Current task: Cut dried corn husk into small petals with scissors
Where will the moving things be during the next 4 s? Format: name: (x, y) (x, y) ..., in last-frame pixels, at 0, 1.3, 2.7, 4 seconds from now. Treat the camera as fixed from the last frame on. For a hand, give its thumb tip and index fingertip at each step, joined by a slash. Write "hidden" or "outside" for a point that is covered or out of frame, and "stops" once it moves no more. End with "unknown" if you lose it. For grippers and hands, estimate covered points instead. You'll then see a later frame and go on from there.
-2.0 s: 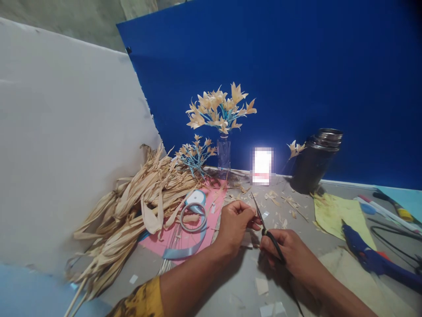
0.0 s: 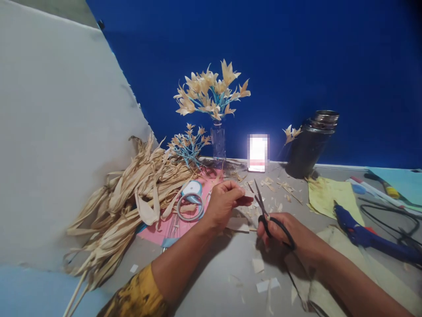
black-handled scissors: (264, 216) (264, 221) (278, 209) (262, 216)
small corn husk petal piece: (247, 195) (242, 191) (265, 213) (252, 205)
left hand: (248, 191)/(242, 195) (247, 192)/(240, 194) (264, 215)/(265, 217) (252, 203)/(246, 203)
right hand: (264, 222)/(261, 237) (257, 231)/(279, 248) (268, 218)/(268, 214) (251, 226)/(265, 241)

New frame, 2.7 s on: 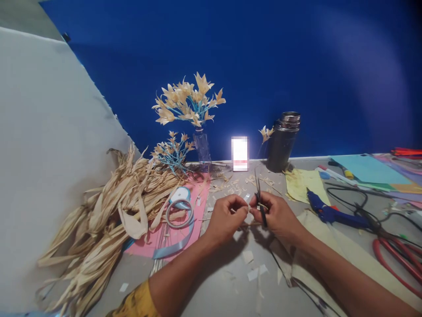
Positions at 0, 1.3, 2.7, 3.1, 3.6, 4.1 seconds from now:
black-handled scissors: (260, 203) (247, 211) (265, 194) (247, 214) (247, 215) (259, 199)
small corn husk petal piece: (249, 208) (237, 202) (248, 207) (231, 195) (229, 193) (244, 211)
left hand: (249, 210)/(249, 212) (237, 200)/(232, 201) (246, 208)/(242, 209) (231, 195)/(228, 197) (231, 195)/(228, 197) (244, 207)/(241, 209)
right hand: (252, 212)/(252, 209) (238, 221)/(252, 234) (250, 205)/(254, 202) (242, 221)/(249, 236) (239, 224)/(259, 241) (243, 213)/(248, 208)

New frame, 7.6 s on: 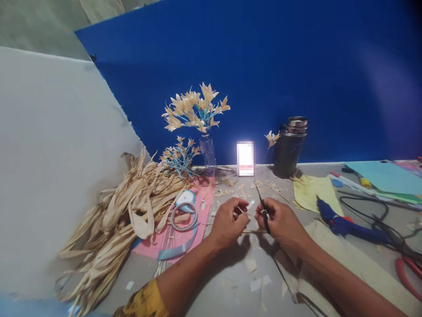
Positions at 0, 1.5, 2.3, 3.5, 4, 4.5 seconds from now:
black-handled scissors: (264, 209) (273, 200) (270, 200) (262, 210) stops
small corn husk petal piece: (241, 210) (231, 212) (254, 214) (252, 218) (247, 219) hidden
left hand: (245, 216)/(250, 208) (246, 206)/(248, 204) (254, 212)/(252, 217) (247, 219)/(253, 220) (244, 216)/(250, 214) (243, 217)/(247, 219)

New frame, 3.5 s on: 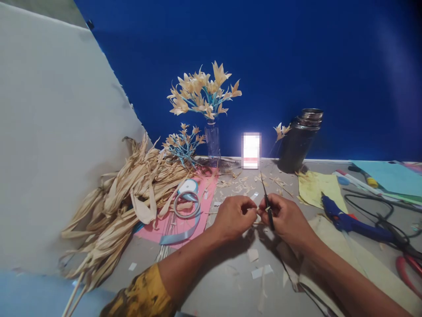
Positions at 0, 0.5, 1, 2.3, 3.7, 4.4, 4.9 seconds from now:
black-handled scissors: (268, 203) (271, 202) (269, 202) (276, 192) (272, 194) (252, 205) (263, 195)
small corn husk petal piece: (257, 210) (251, 211) hidden (257, 204) (238, 181) (263, 172) hidden
left hand: (252, 211)/(257, 213) (249, 208)/(254, 207) (247, 209)/(250, 211) (261, 204)/(253, 204) (246, 181)/(237, 185) (265, 166)/(260, 167) (286, 213)/(274, 195)
right hand: (262, 214)/(262, 213) (263, 210)/(264, 209) (263, 211)/(264, 210) (257, 203)/(261, 199) (255, 204)/(259, 201) (247, 217)/(254, 214) (256, 207)/(255, 210)

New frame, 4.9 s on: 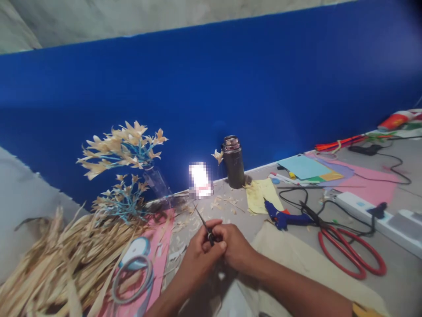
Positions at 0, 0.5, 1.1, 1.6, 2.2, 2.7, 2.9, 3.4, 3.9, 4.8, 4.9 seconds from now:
black-handled scissors: (208, 232) (189, 239) (227, 213) (228, 210) (228, 212) (221, 218) (219, 221) (219, 229) (220, 230) stops
rectangular corn husk piece: hidden hidden (194, 269) (177, 246) (153, 233) (196, 236) (204, 229) (206, 252) (209, 257) (206, 255) (205, 256)
left hand: (226, 246)/(220, 225) (208, 249)/(204, 224) (184, 273)/(186, 272) (177, 250)/(173, 257) (153, 236)/(150, 245) (193, 239)/(198, 237) (203, 234)/(206, 234) (204, 243)/(199, 246) (202, 257)/(205, 259) (200, 253)/(202, 258) (203, 255)/(205, 258)
right hand: (205, 249)/(204, 253) (196, 259)/(183, 238) (216, 227)/(221, 220) (220, 220)/(222, 219) (223, 219)/(223, 224) (213, 227)/(222, 236) (210, 230)/(221, 237) (205, 254)/(211, 237) (208, 259)/(215, 249) (206, 259)/(210, 242) (204, 260)/(212, 244)

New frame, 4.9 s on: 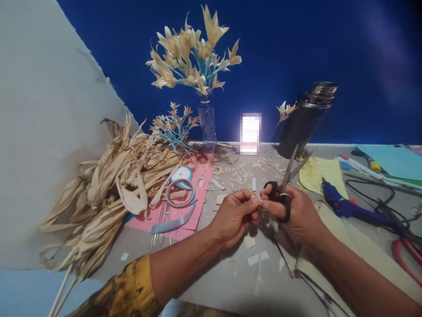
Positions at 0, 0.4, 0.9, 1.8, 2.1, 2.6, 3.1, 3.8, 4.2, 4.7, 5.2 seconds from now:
black-handled scissors: (283, 188) (293, 185) (279, 186) (257, 207) (259, 208) (260, 207) (259, 201) (257, 201) (255, 203) stops
rectangular corn husk piece: (260, 202) (264, 200) (246, 185) (237, 181) (238, 181) (237, 181) (240, 185) (248, 185) (246, 184) stops
left hand: (264, 200)/(257, 203) (262, 198)/(255, 202) (248, 184)/(240, 189) (242, 179)/(235, 183) (242, 179)/(235, 182) (242, 178)/(234, 182) (243, 181)/(233, 182) (252, 189)/(247, 193) (251, 186)/(246, 190) stops
right hand: (260, 204)/(265, 195) (277, 196)/(273, 194) (268, 195)/(263, 200) (254, 217)/(259, 232) (251, 221)/(265, 234) (256, 222)/(276, 235) (253, 206)/(259, 224) (253, 207)/(256, 227) (250, 211)/(255, 229) (250, 211)/(258, 231) (245, 212)/(262, 230)

